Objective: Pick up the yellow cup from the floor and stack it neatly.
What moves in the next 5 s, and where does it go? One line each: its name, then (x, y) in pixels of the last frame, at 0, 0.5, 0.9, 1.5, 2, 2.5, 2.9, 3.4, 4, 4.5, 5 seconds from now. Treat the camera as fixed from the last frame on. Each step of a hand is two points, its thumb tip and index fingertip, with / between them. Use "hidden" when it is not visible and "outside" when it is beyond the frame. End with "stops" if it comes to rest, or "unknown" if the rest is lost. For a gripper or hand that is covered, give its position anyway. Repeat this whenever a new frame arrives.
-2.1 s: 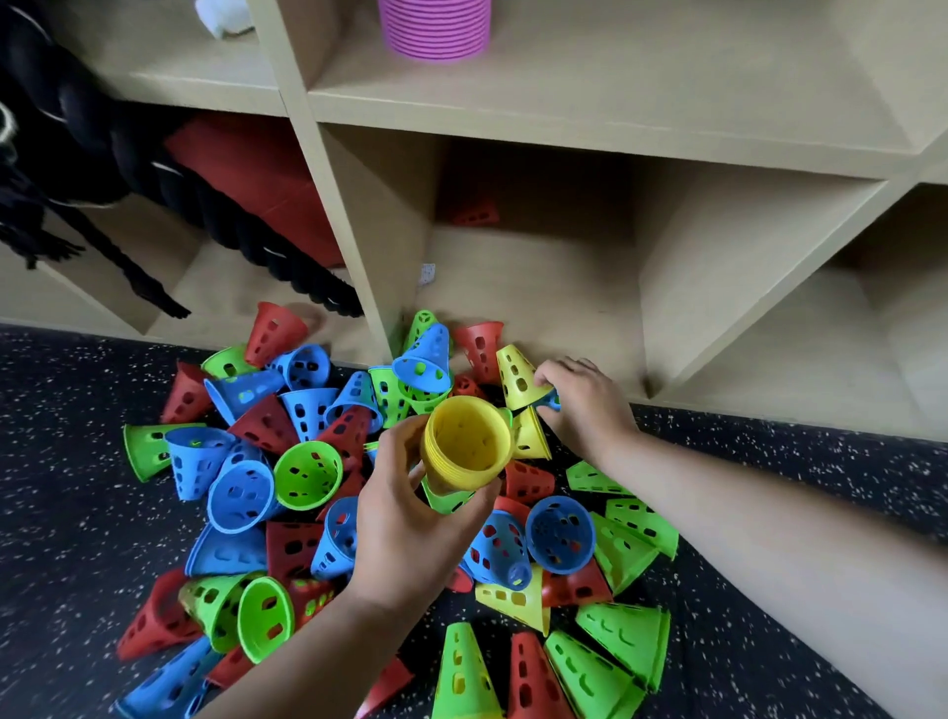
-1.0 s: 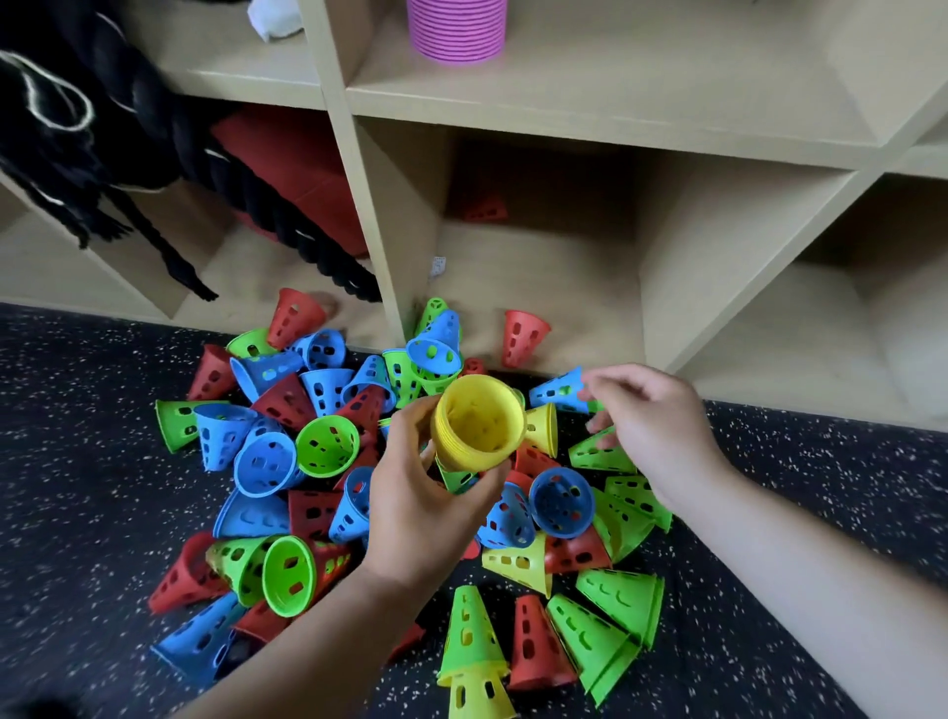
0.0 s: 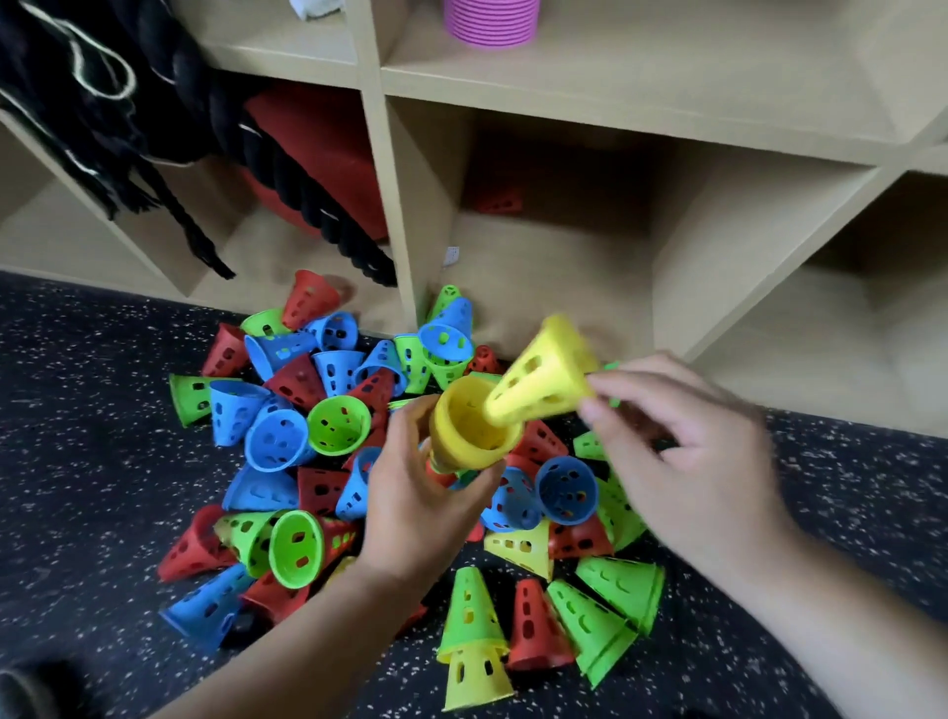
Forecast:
stack of yellow cups: (474, 422) (398, 471) (377, 548) (408, 551) (385, 550) (385, 539) (408, 508) (442, 467) (415, 460) (328, 448) (154, 429)
yellow perforated cup: (523, 547) (523, 547) (515, 553) (466, 501) hidden hidden hidden hidden hidden hidden hidden
yellow perforated cup: (477, 678) (477, 678) (477, 678) (477, 678) (475, 673) (521, 531) (542, 469) (566, 434) hidden hidden hidden
green perforated cup: (471, 612) (471, 612) (471, 612) (471, 612) (466, 611) (483, 514) (503, 443) (499, 424) stops
left hand: (498, 467)/(451, 408) (434, 515)/(368, 455) (409, 593)/(341, 529) (435, 591)/(375, 529) (414, 592)/(349, 526) (413, 582)/(348, 518) (436, 550)/(376, 489) (464, 509)/(413, 450) (441, 502)/(385, 444) (356, 490)/(292, 432) (204, 458)/(122, 431)
right hand: (586, 402)/(579, 382) (578, 479)/(565, 485) (532, 564)/(536, 558) (512, 538)/(512, 526) outside/(482, 628) (534, 514)/(526, 507) (558, 452)/(544, 447) (570, 407)/(584, 406) (470, 398)/(482, 396) (400, 346)/(406, 358) (373, 310)/(376, 319)

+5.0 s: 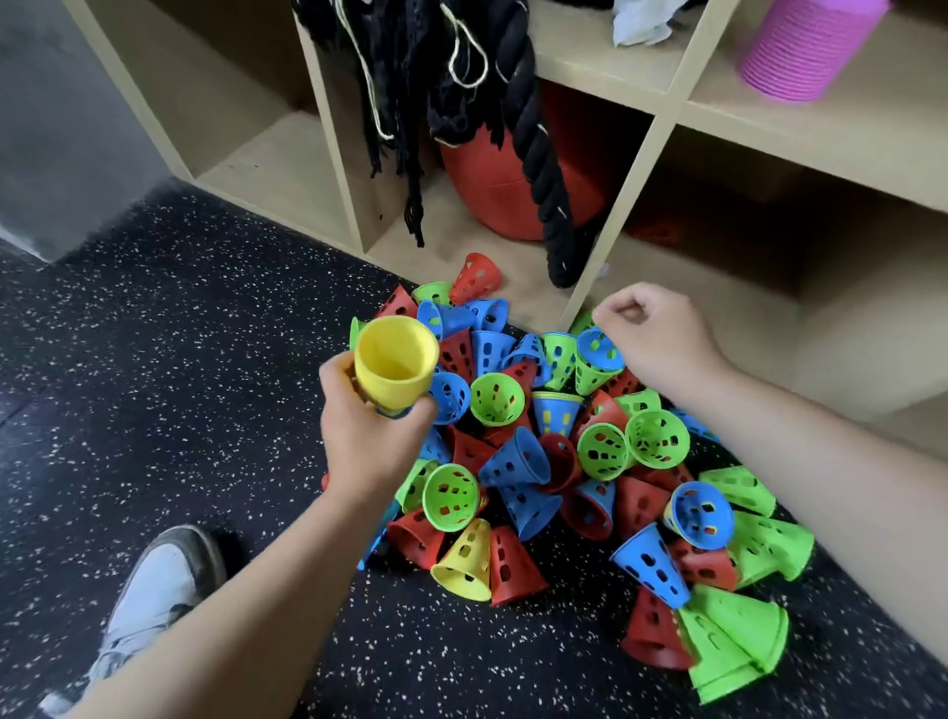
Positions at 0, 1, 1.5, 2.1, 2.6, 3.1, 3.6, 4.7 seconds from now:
stack of yellow cups: (396, 363) (442, 369) (471, 391) (496, 413) (448, 382) (450, 355) (478, 371) (359, 349)
blue perforated cup: (555, 415) (565, 380) (516, 458) stops
yellow perforated cup: hidden (590, 359) (608, 405) (529, 407) hidden hidden hidden hidden
green perforated cup: hidden (600, 356) (629, 379) (558, 368) (629, 337) (637, 393) (595, 436) (595, 436)
left hand: (426, 398)/(372, 358) (471, 404)/(418, 358) (494, 433)/(445, 380) (522, 453)/(478, 404) (479, 420)/(424, 376) (484, 397)/(431, 354) (505, 414)/(456, 364) (391, 399)/(347, 328)
right hand: (598, 308)/(596, 316) (597, 370)/(603, 375) (633, 386)/(639, 391) (550, 415)/(583, 405) (655, 325)/(666, 339) (650, 409)/(651, 406) (651, 433)/(638, 414) (602, 488)/(592, 492)

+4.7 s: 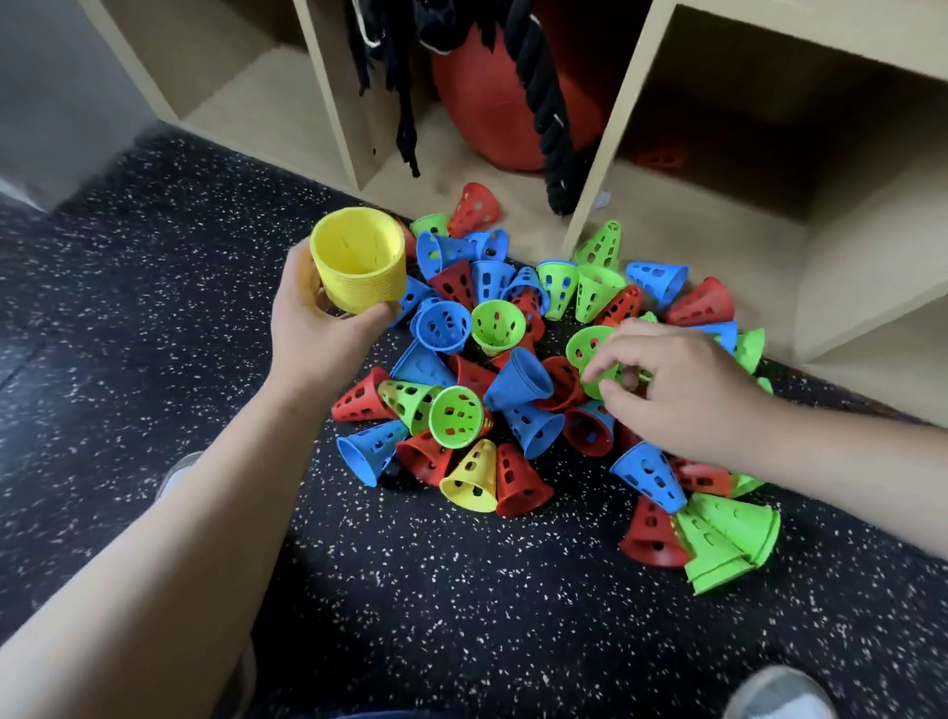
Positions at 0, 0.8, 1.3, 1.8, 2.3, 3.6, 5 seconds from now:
stack of yellow cups: (358, 259) (350, 351) (400, 333) (382, 317) (426, 330) (313, 304) (390, 330)
yellow perforated cup: (472, 477) (486, 449) hidden hidden hidden hidden hidden
yellow perforated cup: hidden hidden hidden (501, 326) (507, 253) hidden hidden
green perforated cup: (498, 325) (498, 325) (498, 325) (513, 303) (542, 226) (502, 313) hidden
stack of green cups: (456, 417) (456, 417) (456, 417) (456, 417) (456, 417) (456, 417) (522, 236)
left hand: (394, 309)/(346, 238) (380, 388)/(340, 328) (415, 378)/(384, 307) (404, 357)/(365, 294) (438, 373)/(412, 306) (355, 334)/(294, 294) (409, 372)/(374, 311)
right hand: (601, 383)/(591, 388) (511, 420)/(498, 405) (482, 301)/(479, 285) (523, 310)/(520, 322) (564, 250)/(554, 246) (525, 305)/(520, 310) (537, 260)/(526, 262)

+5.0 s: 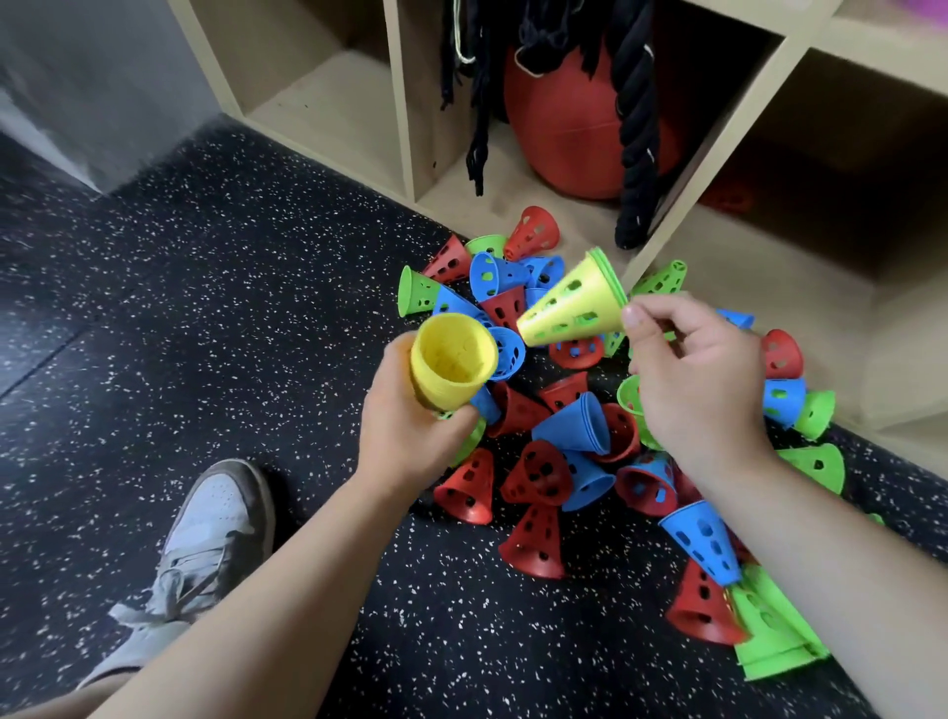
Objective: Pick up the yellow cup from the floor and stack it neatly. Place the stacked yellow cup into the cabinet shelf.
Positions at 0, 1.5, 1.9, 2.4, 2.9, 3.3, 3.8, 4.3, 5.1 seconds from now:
stack of yellow cups: (452, 360) (370, 341) (348, 336) (359, 332) (422, 336) (486, 338) (713, 262) outside outside
stack of green cups: (607, 277) (494, 413) (448, 391) (490, 351) (666, 339) (649, 406) stops
green perforated cup: (452, 429) (452, 429) (426, 405) hidden hidden hidden hidden hidden hidden
left hand: (467, 406)/(437, 338) (399, 380)/(343, 323) (376, 367)/(319, 316) (390, 365)/(337, 307) (450, 379)/(411, 311) (527, 386)/(497, 314) (796, 314)/(820, 194) outside outside
right hand: (631, 308)/(619, 309) (507, 424)/(507, 427) (452, 419)/(454, 414) (518, 367)/(517, 355) (703, 351)/(698, 344) (728, 354)/(720, 326) outside outside outside

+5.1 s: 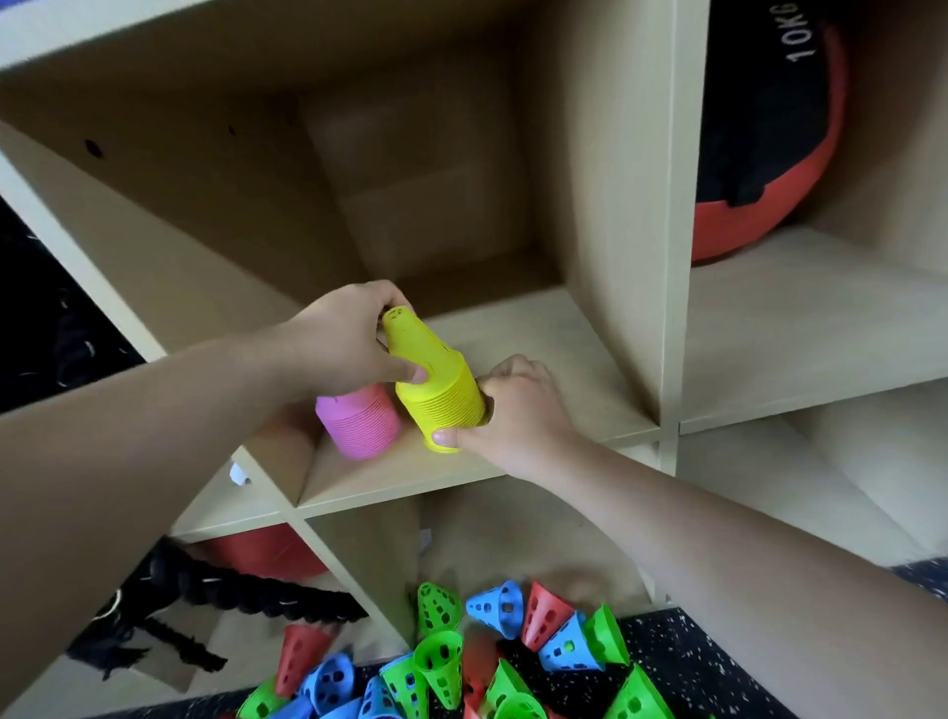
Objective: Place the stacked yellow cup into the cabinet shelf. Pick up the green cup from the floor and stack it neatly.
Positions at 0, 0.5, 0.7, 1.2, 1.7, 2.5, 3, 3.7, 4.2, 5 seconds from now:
stack of yellow cups: (437, 385) (441, 382) (451, 403) stops
green perforated cup: (518, 709) (518, 709) (518, 709) (518, 709) (518, 709) (515, 682) outside hidden hidden hidden
left hand: (426, 378)/(412, 327) (442, 383)/(445, 269) (454, 394)/(424, 283) outside/(389, 593) outside outside outside outside outside outside
right hand: (435, 435)/(473, 407) (445, 425)/(488, 327) (474, 453)/(500, 351) (503, 700)/(502, 583) outside (543, 713)/(537, 697) outside outside outside (526, 706)/(527, 672)

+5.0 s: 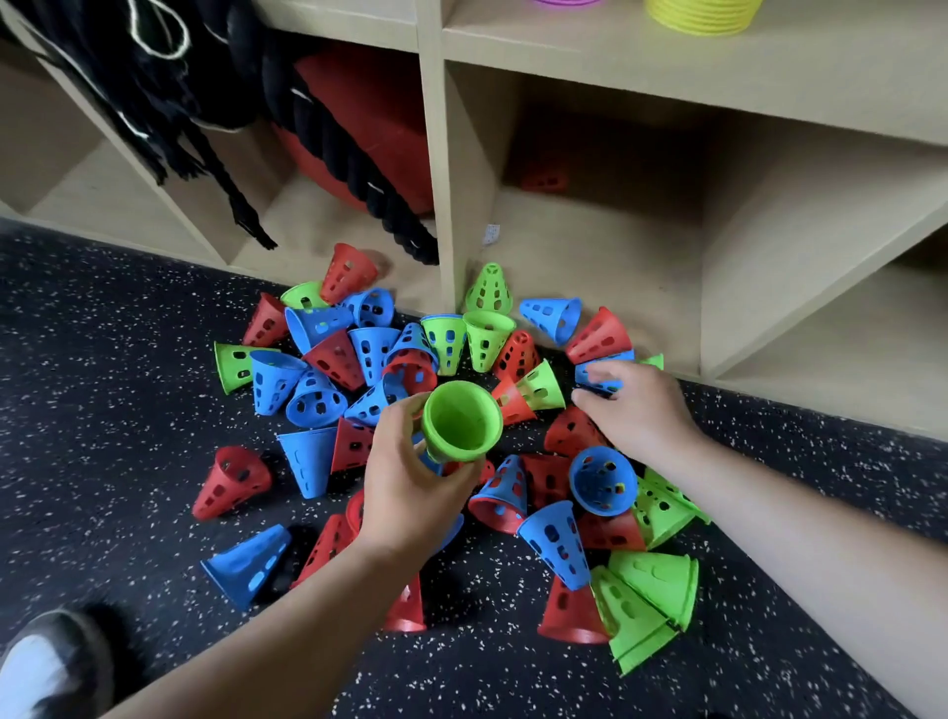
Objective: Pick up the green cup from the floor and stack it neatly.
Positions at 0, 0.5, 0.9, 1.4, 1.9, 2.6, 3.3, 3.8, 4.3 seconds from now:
stack of green cups: (461, 422) (450, 424) (463, 416) (446, 377) (433, 357) (432, 342) (428, 340) (425, 349) (499, 397)
green perforated cup: (541, 387) (535, 394) (564, 328) hidden hidden hidden hidden hidden hidden
green perforated cup: (487, 338) (487, 338) (487, 338) (487, 338) (476, 284) hidden hidden hidden hidden
green perforated cup: (489, 289) (489, 289) (489, 289) (489, 289) (489, 289) (489, 289) (508, 344) (517, 363) (609, 347)
left hand: (483, 455)/(445, 400) (475, 455)/(434, 400) (487, 447)/(447, 392) (473, 407)/(435, 355) (457, 380)/(421, 343) (456, 368)/(415, 328) (450, 364)/(412, 326) (450, 374)/(409, 334) (519, 433)/(486, 374)
right hand: (577, 389)/(583, 368) (547, 401)/(549, 395) (599, 354)/(594, 347) (517, 315)/(515, 295) (488, 301)/(482, 297) (491, 275)/(490, 236) (501, 343)/(490, 281) (519, 389)/(516, 340) (572, 383)/(640, 364)

